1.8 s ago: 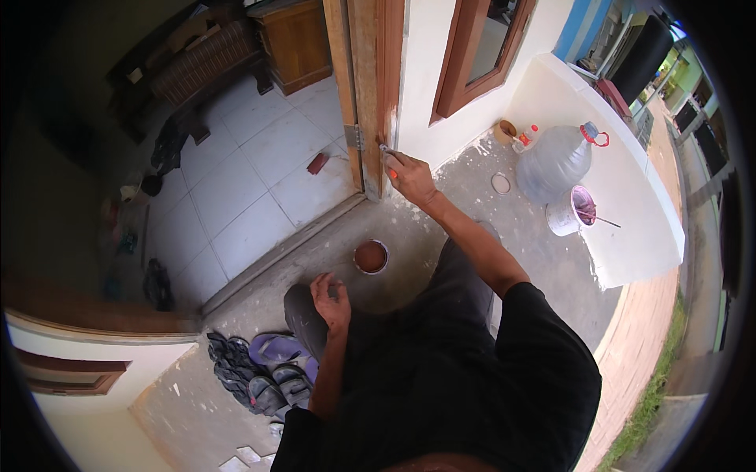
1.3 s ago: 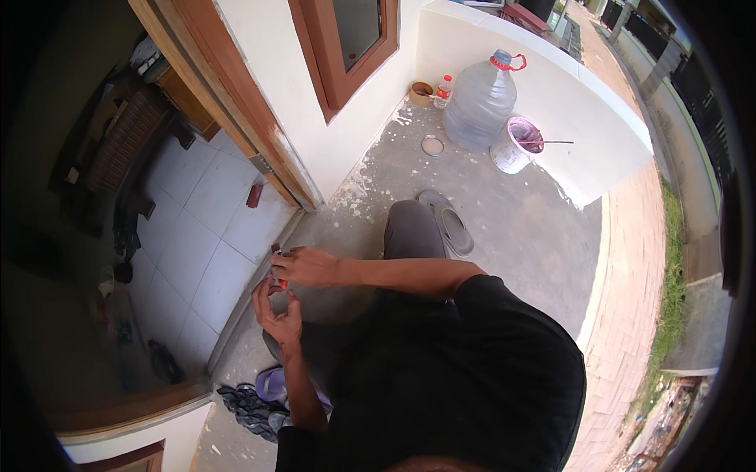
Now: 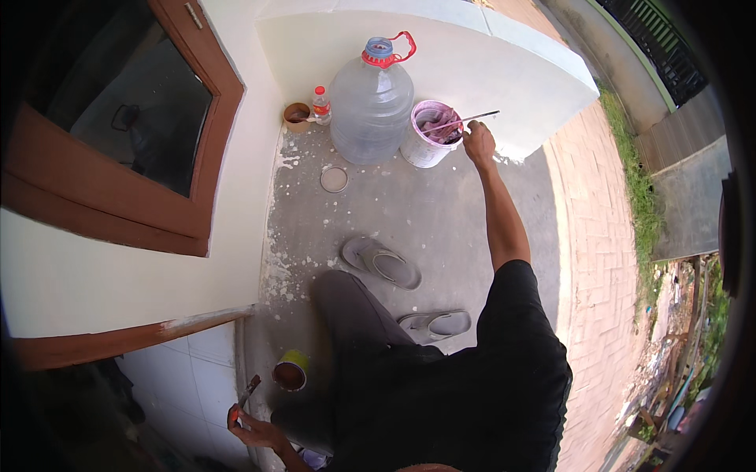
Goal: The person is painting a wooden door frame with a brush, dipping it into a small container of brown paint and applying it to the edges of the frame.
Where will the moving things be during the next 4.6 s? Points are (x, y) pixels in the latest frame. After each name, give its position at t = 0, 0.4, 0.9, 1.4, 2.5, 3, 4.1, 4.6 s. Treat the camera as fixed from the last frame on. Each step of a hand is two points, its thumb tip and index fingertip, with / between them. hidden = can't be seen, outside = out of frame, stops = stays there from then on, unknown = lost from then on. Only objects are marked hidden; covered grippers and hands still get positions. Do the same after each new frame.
small paintbrush with orange handle: (244, 399) (230, 393) (231, 394) (231, 393) (235, 404) (239, 403) (260, 407) (270, 414)
paint-stained putty knife with black handle: hidden (454, 133) (455, 121) (474, 129) (474, 158) (495, 158) (301, 296) (242, 324)
left hand: (236, 411)/(233, 411) (223, 403)/(222, 405) (223, 397)/(223, 401) (224, 398)/(224, 400) (232, 414)/(228, 416) (232, 416)/(229, 412) (262, 418)/(258, 417) (272, 416)/(268, 420)
right hand: (465, 129)/(470, 127) (459, 132)/(461, 129) (475, 113)/(476, 113) (497, 121)/(498, 125) (496, 163)/(498, 178) (517, 166)/(516, 169) (324, 275)/(319, 271) (251, 312)/(240, 313)

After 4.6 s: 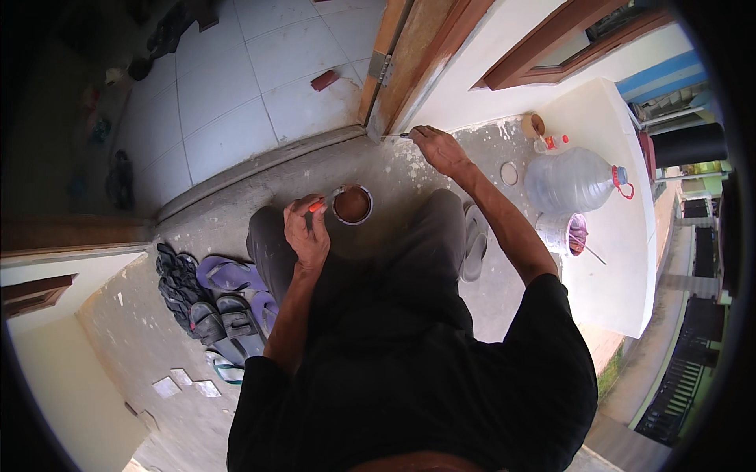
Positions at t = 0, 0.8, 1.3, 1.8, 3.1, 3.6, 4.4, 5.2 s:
paint-stained putty knife with black handle: (402, 136) (407, 135) (399, 141) (400, 139) (422, 192) (432, 153) (485, 72) (440, 94)
right hand: (423, 142)/(414, 131) (431, 150)/(421, 138) (422, 153)/(412, 143) (420, 154)/(413, 143) (445, 196)/(434, 194) (448, 164)/(445, 156) (513, 82)/(511, 84) (459, 97)/(460, 94)

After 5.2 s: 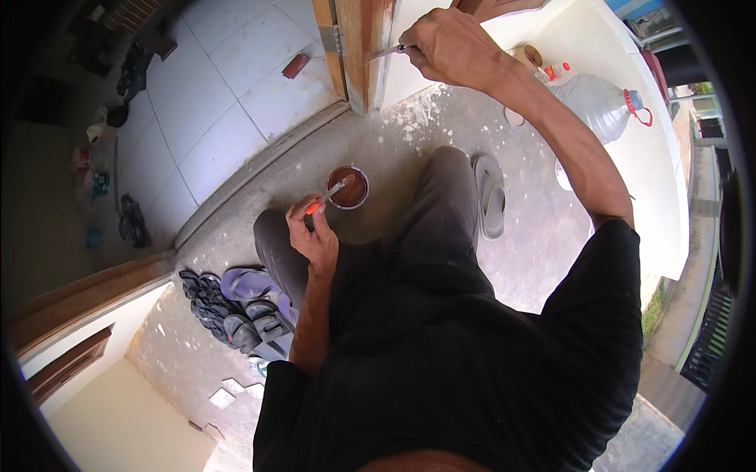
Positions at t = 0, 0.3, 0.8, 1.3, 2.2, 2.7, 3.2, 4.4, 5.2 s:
paint-stained putty knife with black handle: (396, 50) (398, 57) (404, 56) (399, 62) (396, 89) (389, 96) (391, 108) (383, 107) (389, 118)
right hand: (418, 47)/(419, 43) (421, 57)/(426, 56) (427, 60)/(427, 58) (417, 68)/(418, 64) (412, 99)/(406, 92) (405, 108)/(400, 102) (403, 120)/(401, 114) (397, 121)/(396, 115) (394, 127)/(393, 123)

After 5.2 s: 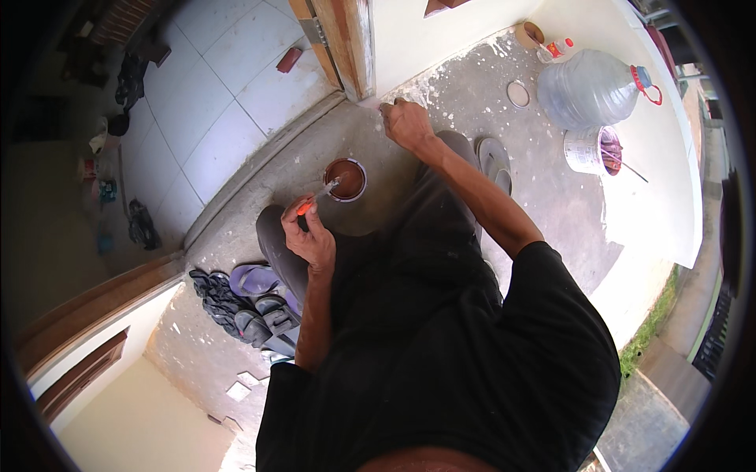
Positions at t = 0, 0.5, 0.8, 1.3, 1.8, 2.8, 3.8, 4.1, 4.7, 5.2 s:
small paintbrush with orange handle: (319, 195) (321, 196) (321, 197) (325, 194) (330, 193) (334, 190) (331, 194) stops
paint-stained putty knife with black handle: (382, 106) (381, 93) (380, 88) (383, 85) (383, 87) (381, 91) (380, 91) (379, 91) (380, 90) (382, 101)
left hand: (310, 205)/(304, 203) (313, 206)/(307, 203) (312, 206)/(307, 204) (317, 203)/(311, 201) (320, 202)/(316, 201) (325, 199)/(320, 197) (322, 201)/(317, 199) stops
right hand: (388, 115)/(386, 111) (400, 108)/(395, 101) (398, 100)/(397, 97) (404, 101)/(398, 92) (401, 104)/(396, 96) (398, 100)/(391, 95) (395, 102)/(391, 100) (395, 104)/(385, 94) (394, 101)/(390, 98) (389, 105)/(387, 105)

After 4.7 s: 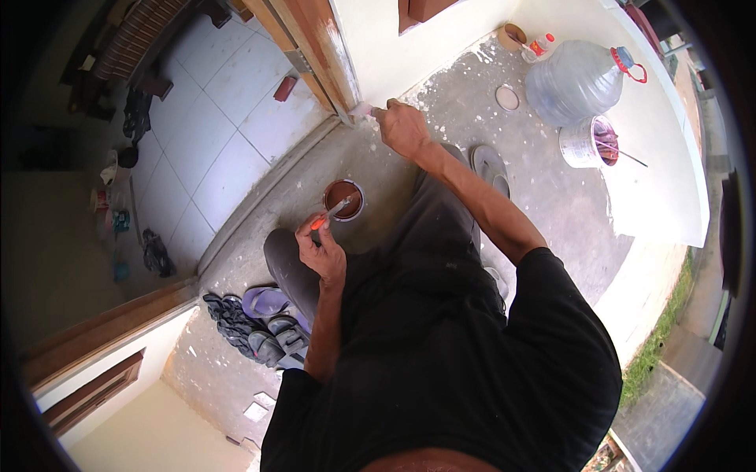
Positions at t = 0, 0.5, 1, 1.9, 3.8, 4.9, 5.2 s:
small paintbrush with orange handle: (331, 214) (330, 216) (324, 214) (311, 215) (351, 169) stops
paint-stained putty knife with black handle: (370, 111) (374, 121) (373, 134) (603, 156) (523, 160) stops
left hand: (324, 220)/(318, 219) (321, 223)/(316, 221) (315, 221)/(311, 219) (299, 224)/(294, 221) (262, 257)/(254, 250) (271, 259)/(261, 247) (263, 255)/(254, 249)
right hand: (384, 120)/(380, 117) (381, 124)/(380, 125) (385, 140)/(382, 138) (593, 178)/(591, 174) (345, 175)/(358, 171) (341, 173)/(351, 165) (339, 175)/(352, 168)

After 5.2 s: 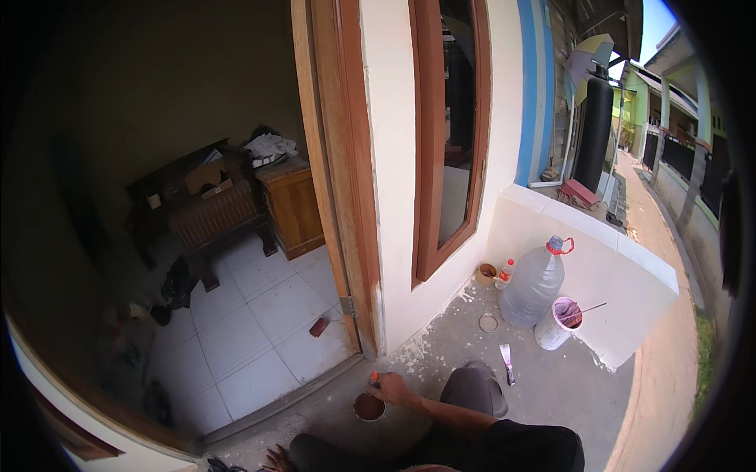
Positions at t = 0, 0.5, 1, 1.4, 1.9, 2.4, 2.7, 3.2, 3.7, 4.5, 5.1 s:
small paintbrush with orange handle: (372, 385) (379, 381) (379, 375) (377, 396) (381, 392) (375, 402) (377, 405) (376, 389) (374, 411) (377, 410) (376, 402)
left hand: (280, 449)/(275, 440) (287, 444)/(275, 435) (285, 457)/(275, 441) (285, 464)/(278, 448) (291, 460)/(278, 446) (293, 459)/(277, 446) (294, 459)/(278, 446) (293, 458)/(278, 446) (292, 459)/(277, 447) (288, 459)/(275, 446) (285, 460)/(273, 446)
right hand: (367, 386)/(377, 383) (374, 383)/(381, 378) (380, 376)/(386, 372) (376, 399)/(379, 393) (380, 393)/(385, 390) (374, 406)/(377, 402) (375, 408)/(378, 405) (374, 391)/(378, 388) (373, 414)/(378, 411) (373, 416)/(377, 414) (374, 409)/(374, 404)

